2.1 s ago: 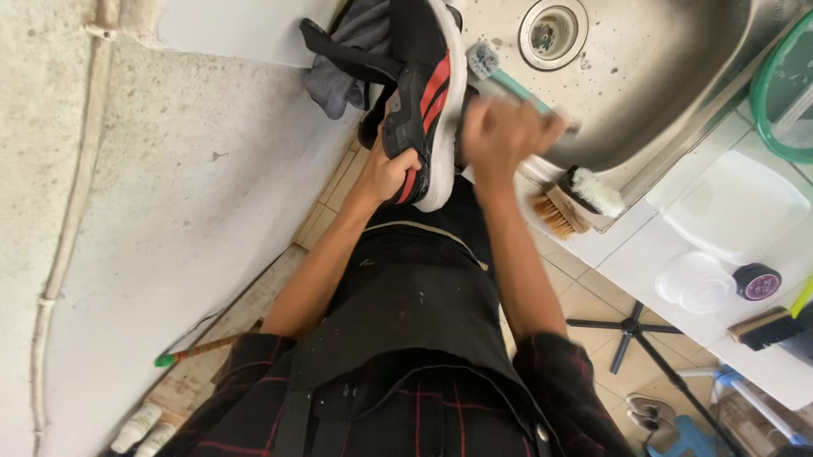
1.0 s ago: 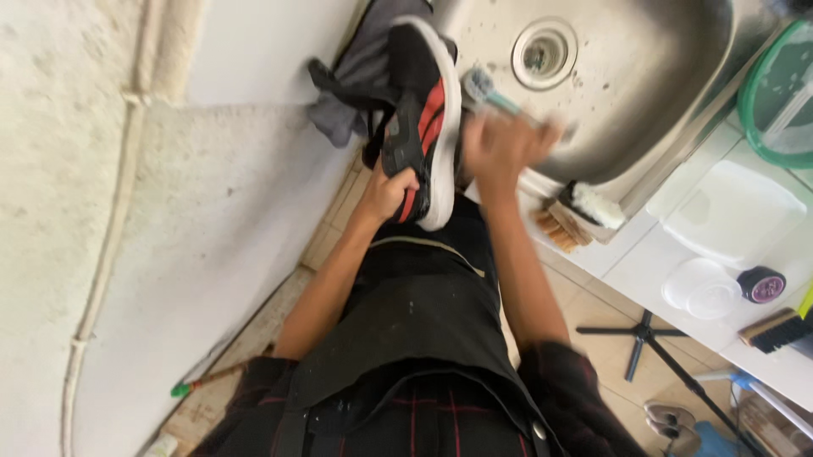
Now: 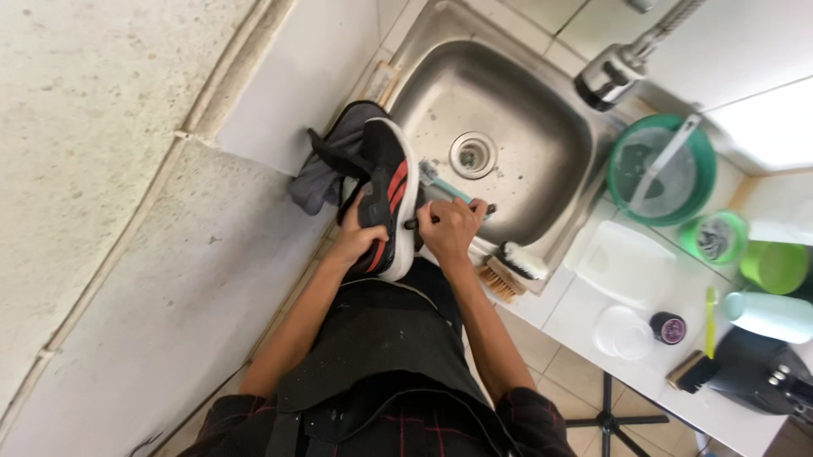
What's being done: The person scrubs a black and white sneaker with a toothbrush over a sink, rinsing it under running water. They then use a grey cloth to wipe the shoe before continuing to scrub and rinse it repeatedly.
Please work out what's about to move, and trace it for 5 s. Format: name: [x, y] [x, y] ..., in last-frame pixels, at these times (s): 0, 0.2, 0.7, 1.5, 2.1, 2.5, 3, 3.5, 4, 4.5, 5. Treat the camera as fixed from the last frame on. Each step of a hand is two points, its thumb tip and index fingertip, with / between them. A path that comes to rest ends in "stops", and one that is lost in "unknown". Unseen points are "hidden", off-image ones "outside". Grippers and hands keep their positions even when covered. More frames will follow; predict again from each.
black and white sneaker with red stripes: [385, 197] [370, 192] [393, 158] [386, 218] [399, 229] [391, 235] [385, 231] [376, 246] [365, 250] [356, 244] [356, 241]
black-handled toothbrush: [451, 217] [483, 192] [462, 204] [503, 244] [493, 245] [486, 279] [480, 276] [445, 249] [434, 223] [427, 219] [416, 219]
left hand: [393, 238]/[383, 193] [354, 213]/[382, 200] [403, 141]/[390, 127] [465, 240]/[439, 198] [400, 214]/[392, 203] [396, 244]/[390, 246] [400, 256]/[398, 224] [376, 274]/[374, 246] [364, 287]/[367, 267] [352, 274]/[332, 274] [355, 268]/[342, 258]
right hand: [433, 206]/[432, 230] [493, 188]/[466, 217] [457, 205]/[447, 189] [488, 236]/[480, 238] [500, 249]/[481, 252] [453, 264]/[462, 294] [452, 260]/[460, 287] [422, 247]/[426, 263] [417, 219]/[417, 235] [417, 235]/[416, 241] [390, 227]/[402, 247]

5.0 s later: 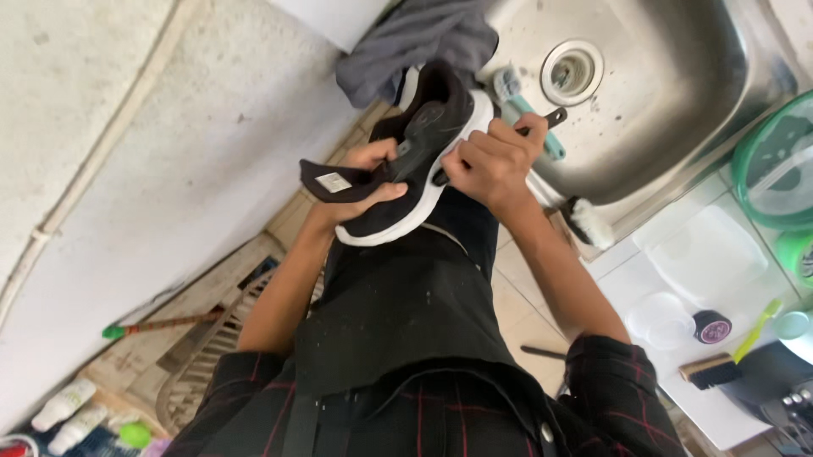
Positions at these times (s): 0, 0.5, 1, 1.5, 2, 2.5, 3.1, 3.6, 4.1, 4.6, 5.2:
black and white sneaker with red stripes: [419, 155] [418, 150] [422, 146] [424, 147] [430, 151] [426, 141] [423, 145] [422, 140] [429, 150] [513, 133] [519, 145]
black-handled toothbrush: [499, 146] [517, 123] [497, 155] [509, 157] [551, 119] [521, 143] [490, 159] [553, 98] [541, 97] [559, 118] [598, 163]
left hand: [412, 188]/[397, 171] [413, 174]/[401, 167] [415, 177]/[400, 164] [410, 173]/[397, 166] [424, 179]/[410, 166] [419, 173]/[400, 161] [410, 167]/[393, 156] [408, 169]/[390, 158] [417, 182]/[399, 170] [367, 304]/[511, 176] [548, 97]/[507, 155]
right hand: [465, 148]/[471, 176] [487, 118]/[487, 144] [467, 151]/[469, 177] [475, 153]/[480, 175] [530, 99]/[522, 117] [495, 134]/[490, 153] [461, 151]/[469, 181] [533, 78]/[527, 99] [541, 88]/[535, 113] [558, 122]/[569, 65] [587, 182]/[633, 134]

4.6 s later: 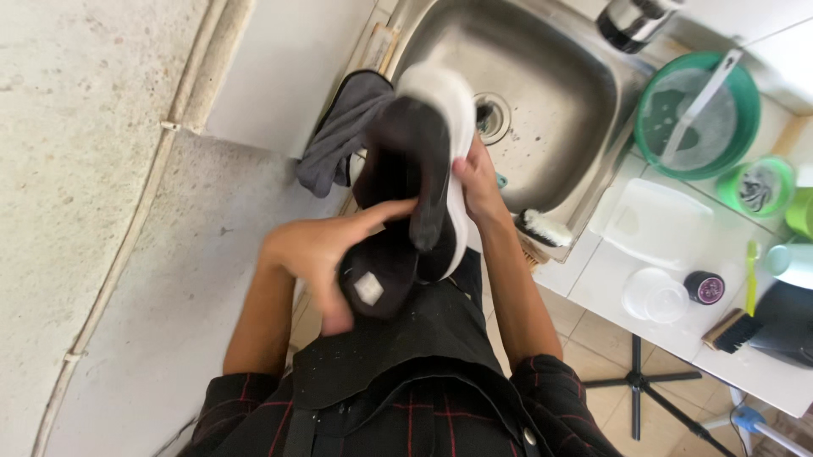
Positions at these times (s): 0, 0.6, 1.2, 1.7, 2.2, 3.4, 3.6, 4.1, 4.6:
black and white sneaker with red stripes: [422, 178] [406, 181] [403, 189] [393, 200] [410, 209] [426, 234] [428, 234] [442, 235] [442, 233]
black-handled toothbrush: [467, 157] [484, 177] [479, 182] [466, 211] [496, 177] [589, 242] [594, 258] [608, 247] [597, 258]
left hand: [337, 341]/[425, 207] [408, 144]/[403, 190] [421, 160]/[415, 185] [393, 145]/[390, 188] [412, 154]/[417, 171] [452, 219]/[421, 255] [463, 232]/[429, 267] [467, 234]/[418, 260] [462, 230]/[424, 251]
right hand: [460, 160]/[458, 119] [482, 193]/[498, 149] [466, 172]/[448, 154] [440, 192]/[425, 184] [471, 169]/[458, 171] [673, 276]/[649, 277] [601, 304]/[593, 301] [564, 246]/[566, 254] [561, 251]/[545, 281]

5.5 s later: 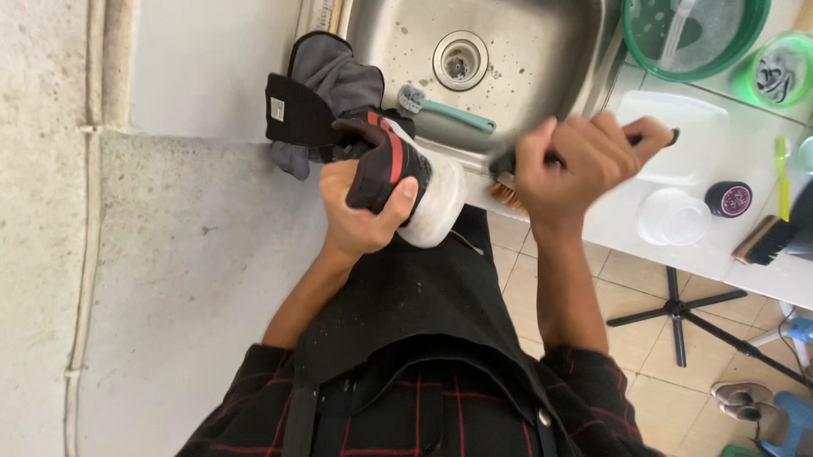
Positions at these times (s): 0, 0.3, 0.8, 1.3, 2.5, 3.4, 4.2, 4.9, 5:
black and white sneaker with red stripes: [394, 171] [373, 157] [358, 168] [372, 184] [381, 208] [354, 212] [296, 235] [274, 238] [300, 232]
black-handled toothbrush: [578, 155] [570, 163] [565, 200] [572, 201] [501, 185] [458, 208] [458, 137] [462, 120] [462, 120]
grey and yellow cloth: [330, 79] [330, 79] [330, 79] [330, 79] [330, 79] [330, 79] [330, 79] [140, 110] [106, 105]
left hand: [410, 182]/[370, 216] [425, 176]/[395, 203] [445, 168]/[416, 210] [443, 189]/[411, 226] [375, 238]/[366, 237] [317, 256]/[306, 256] [244, 269]/[272, 252] [228, 277]/[264, 227] [271, 266]/[286, 236]
right hand: [544, 142]/[537, 180] [538, 125]/[542, 164] [640, 179]/[597, 152] [489, 207]/[508, 215] [455, 186]/[469, 213] [416, 182]/[423, 206] [416, 110]/[437, 135] [309, 134]/[291, 115] [308, 102]/[288, 94]

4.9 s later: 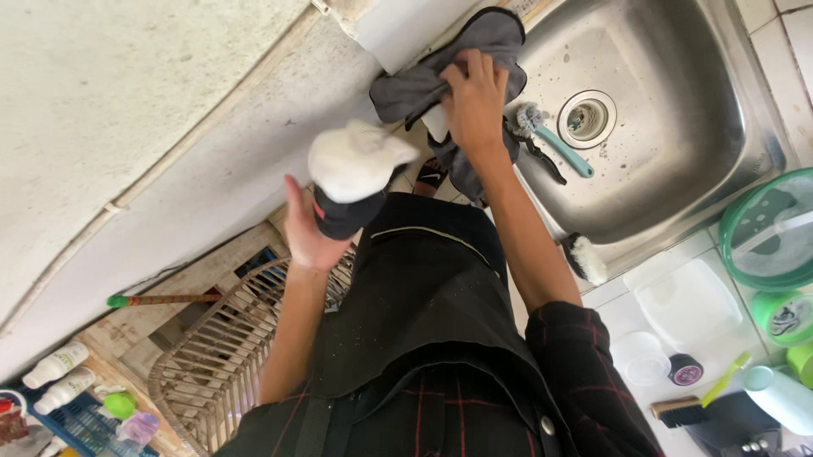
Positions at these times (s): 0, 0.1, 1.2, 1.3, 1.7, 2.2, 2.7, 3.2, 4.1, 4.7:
black and white sneaker with red stripes: [356, 178] [372, 179] [566, 278] [568, 291] [577, 319] [604, 281] [610, 174] [544, 139] [595, 155] [636, 225]
grey and yellow cloth: [438, 74] [450, 80] outside outside outside outside outside outside outside outside
left hand: [298, 191]/[348, 157] [331, 196]/[352, 170] [516, 314]/[547, 296] [522, 317]/[552, 303] [529, 332]/[574, 320] [563, 321]/[605, 305] [558, 253]/[529, 266] [516, 216]/[507, 207] [544, 264]/[566, 229] [664, 202]/[631, 198]
right hand: [443, 99]/[443, 71] [473, 77]/[464, 57] [655, 346]/[684, 290] [685, 362]/[695, 295] [709, 297]/[701, 342] [699, 345]/[783, 353] [653, 331]/[653, 293] [524, 282]/[532, 265] [641, 269]/[644, 259] [585, 271]/[585, 255]

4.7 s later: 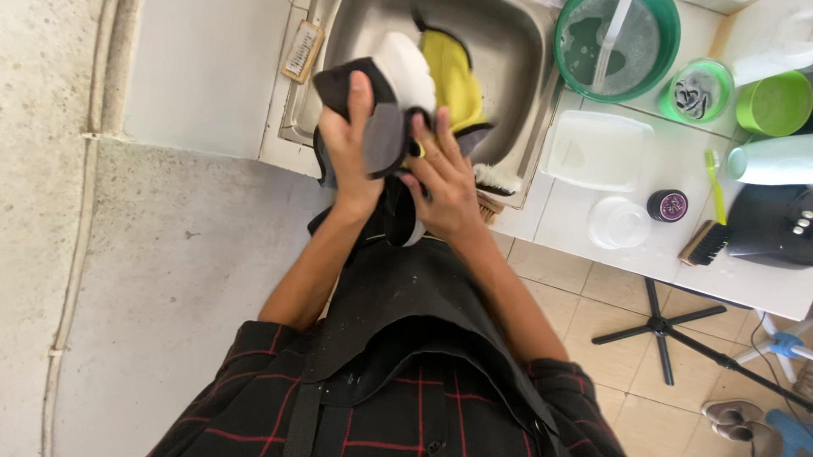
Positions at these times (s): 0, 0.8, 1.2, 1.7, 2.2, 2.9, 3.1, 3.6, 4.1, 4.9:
black and white sneaker with red stripes: [387, 121] [401, 109] [420, 149] [361, 160] [334, 204] [365, 168] [348, 183] [351, 158] [370, 143] [341, 121]
grey and yellow cloth: [438, 102] [465, 193] [473, 221] [462, 146] [419, 163] [417, 147] [323, 120] [267, 151] [281, 138] [278, 124]
left hand: [364, 93]/[378, 109] [333, 93]/[334, 86] [328, 137]/[342, 108] [299, 172]/[314, 157] [303, 204]/[305, 198] [395, 229]/[409, 197] [363, 193]/[363, 162] [301, 163]/[288, 174] [314, 169]/[276, 151] [318, 156]/[308, 107]
right hand: [404, 177]/[408, 169] [444, 210]/[468, 177] [531, 172]/[484, 154] [501, 149]/[488, 133] [470, 141]/[473, 108] [412, 129]/[427, 112] [332, 160]/[343, 137] [376, 198]/[386, 149] [408, 163]/[406, 148] [406, 128]/[402, 113]

